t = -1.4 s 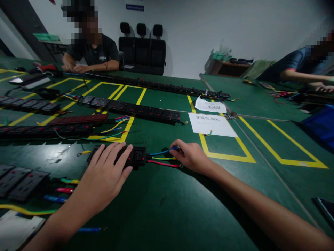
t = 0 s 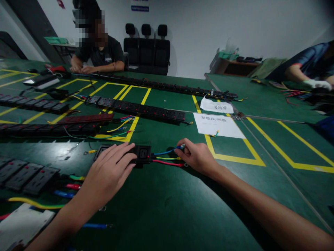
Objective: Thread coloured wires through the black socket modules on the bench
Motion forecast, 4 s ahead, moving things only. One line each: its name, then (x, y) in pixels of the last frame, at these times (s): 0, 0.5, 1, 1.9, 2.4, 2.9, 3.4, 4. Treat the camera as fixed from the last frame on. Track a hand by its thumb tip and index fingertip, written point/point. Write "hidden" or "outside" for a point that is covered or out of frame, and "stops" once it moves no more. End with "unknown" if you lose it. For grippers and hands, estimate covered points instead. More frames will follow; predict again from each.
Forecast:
short black socket module with coloured wires: (130, 155) (131, 155) (130, 154) (129, 155) (129, 163) (128, 166) (126, 167) (126, 172)
left hand: (132, 164)/(136, 158) (132, 163)/(136, 157) (130, 163)/(135, 157) (146, 169)/(144, 146) (156, 164)/(153, 155) stops
right hand: (176, 150)/(178, 148) (176, 150)/(178, 148) (176, 150)/(177, 149) (173, 158)/(172, 146) (178, 176)/(173, 169) (178, 179)/(178, 175) (179, 177)/(185, 179) (174, 210)/(167, 201)

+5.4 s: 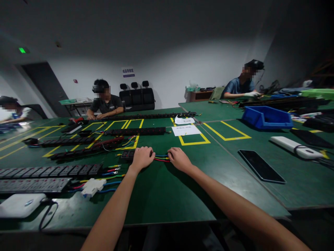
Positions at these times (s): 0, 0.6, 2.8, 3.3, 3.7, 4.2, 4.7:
right hand: (169, 153)/(167, 154) (168, 155)/(167, 156) (167, 154)/(167, 149) (166, 155)/(168, 157) (168, 160)/(167, 160) stops

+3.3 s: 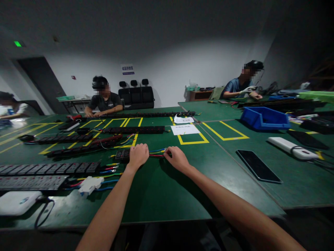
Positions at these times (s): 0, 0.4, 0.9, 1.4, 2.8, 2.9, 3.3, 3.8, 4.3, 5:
short black socket module with coloured wires: (133, 155) (133, 155) (134, 155) (134, 156) (102, 157) (90, 158) (76, 160) (88, 158) stops
long grey socket strip with white breaker: (33, 183) (33, 183) (33, 183) (33, 183) (33, 183) (33, 183) (33, 183) outside outside (18, 187)
left hand: (150, 151)/(147, 146) (150, 152)/(147, 147) (150, 152)/(148, 147) (150, 153)/(147, 148) (125, 153)/(125, 149) (118, 152)/(117, 148) (100, 153)/(99, 149) (57, 185)/(60, 176) (60, 187)/(63, 178) (84, 188)/(92, 174)

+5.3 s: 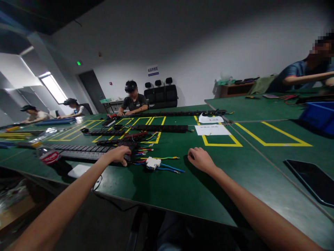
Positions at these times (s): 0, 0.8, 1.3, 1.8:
long grey socket strip with white breaker: (90, 155) (111, 152) stops
left hand: (129, 159)/(130, 155) (156, 161)/(156, 150) (175, 156)/(174, 153) (176, 157)/(174, 155)
right hand: (190, 155)/(190, 156) (189, 151)/(189, 149) (185, 162)/(183, 155) (186, 152)/(185, 150)

